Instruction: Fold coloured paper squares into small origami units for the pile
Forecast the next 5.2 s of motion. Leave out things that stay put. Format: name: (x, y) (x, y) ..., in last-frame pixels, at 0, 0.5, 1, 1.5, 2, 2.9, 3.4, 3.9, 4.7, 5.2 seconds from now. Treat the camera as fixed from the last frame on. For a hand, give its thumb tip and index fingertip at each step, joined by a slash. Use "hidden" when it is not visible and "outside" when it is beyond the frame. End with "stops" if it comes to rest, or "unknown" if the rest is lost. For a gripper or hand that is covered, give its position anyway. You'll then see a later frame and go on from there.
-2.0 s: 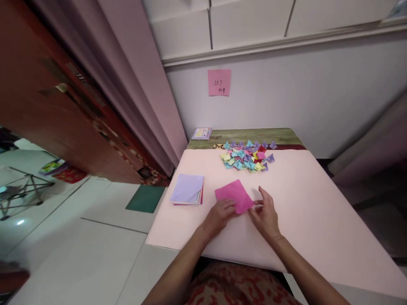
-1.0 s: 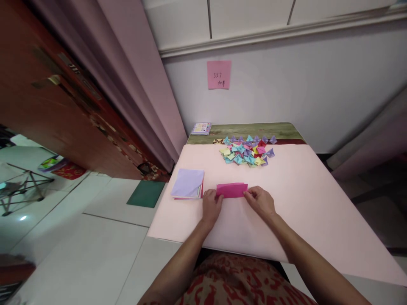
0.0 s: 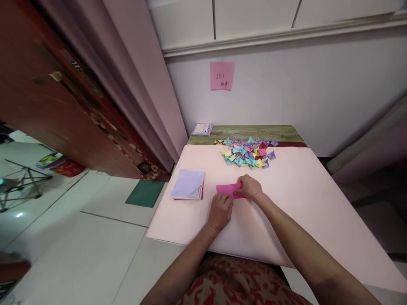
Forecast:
magenta origami paper: (231, 191) (231, 191) (239, 179) (236, 184) (236, 184) (241, 189) (243, 191) (245, 188) (246, 188) (244, 197)
left hand: (231, 204)/(234, 201) (231, 204)/(234, 202) (234, 195)/(233, 197) (239, 187)/(238, 188) (236, 187)/(239, 189) (242, 193)/(240, 195) (241, 192)/(237, 193) (243, 189)/(238, 187) (244, 186)/(239, 185) (244, 190)/(245, 191)
right hand: (235, 193)/(239, 186) (234, 194)/(239, 186) (243, 184)/(245, 183) (251, 190)/(250, 182) (244, 192)/(244, 191) (245, 195)/(246, 192) (249, 190)/(250, 192) (248, 187)/(254, 173) (248, 191)/(251, 178) (249, 191)/(250, 190)

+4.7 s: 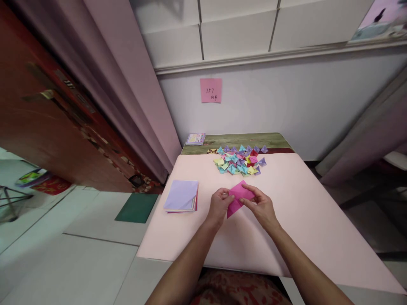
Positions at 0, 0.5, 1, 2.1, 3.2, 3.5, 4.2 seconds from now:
magenta origami paper: (239, 197) (238, 206) (235, 196) (239, 200) (235, 212) (237, 210) (233, 201)
left hand: (237, 195)/(232, 194) (237, 199)/(238, 200) (229, 193)/(232, 196) (234, 196)/(236, 198) (232, 195)/(232, 202) (235, 198)/(236, 201) (228, 192)/(227, 191)
right hand: (241, 199)/(243, 186) (242, 199)/(243, 199) (246, 193)/(242, 193) (244, 195)/(241, 195) (243, 204)/(238, 205) (243, 205)/(239, 193) (238, 202)/(238, 203)

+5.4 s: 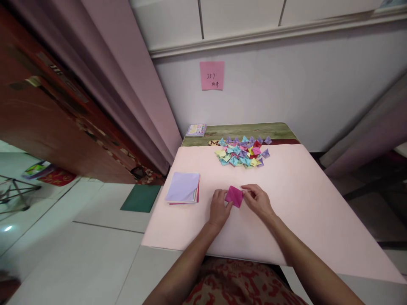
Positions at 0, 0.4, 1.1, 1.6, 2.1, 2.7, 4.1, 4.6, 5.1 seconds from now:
left hand: (230, 202)/(230, 193) (231, 201)/(230, 193) (228, 200)/(230, 199) (230, 201)/(235, 195) (232, 200)/(231, 199) (234, 204)/(231, 202) (229, 197)/(228, 195) (234, 209)/(239, 200) (237, 212)/(240, 202)
right hand: (245, 191)/(242, 188) (243, 195)/(241, 190) (243, 197)/(240, 195) (247, 201)/(240, 199) (239, 198)/(242, 193) (242, 202)/(242, 192) (241, 195)/(243, 196) (238, 198)/(232, 194) (237, 194)/(233, 192)

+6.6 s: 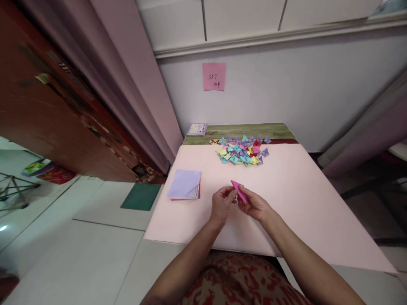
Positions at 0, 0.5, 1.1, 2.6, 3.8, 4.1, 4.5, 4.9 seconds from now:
magenta origami paper: (239, 191) (238, 191) (240, 192) (242, 194) (234, 187) (232, 188) (230, 187) (234, 193)
right hand: (238, 186)/(238, 188) (237, 187)/(238, 189) (241, 187)/(239, 189) (239, 190)/(237, 191) (237, 188)/(238, 189) stops

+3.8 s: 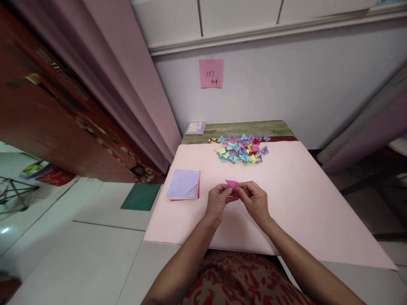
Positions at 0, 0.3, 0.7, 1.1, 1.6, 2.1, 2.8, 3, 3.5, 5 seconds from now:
magenta origami paper: (233, 186) (232, 188) (230, 187) (234, 193) (234, 193) (235, 194) (233, 190) (234, 191) (229, 189) (234, 197)
right hand: (237, 188)/(237, 189) (233, 193)/(233, 189) (233, 193)/(233, 190) (235, 190)/(234, 191) (236, 191)/(235, 194) (235, 194)/(234, 192) (237, 193)/(234, 188) (237, 191)/(235, 189) (235, 197)/(230, 190) (239, 196)/(236, 193)

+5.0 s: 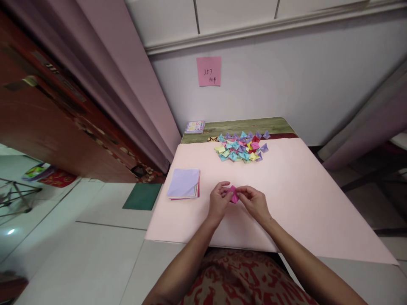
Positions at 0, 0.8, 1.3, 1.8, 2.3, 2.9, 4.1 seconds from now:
left hand: (235, 191)/(230, 184) (231, 203)/(234, 199) (231, 198)/(233, 199) (230, 196)/(230, 195) (230, 199)/(231, 197) (231, 201)/(234, 203) (231, 195)/(230, 195)
right hand: (238, 194)/(235, 191) (241, 204)/(235, 201) (237, 196)/(237, 199) (237, 194)/(238, 194) (237, 199)/(236, 199) (237, 199)/(237, 199) (236, 195)/(237, 197)

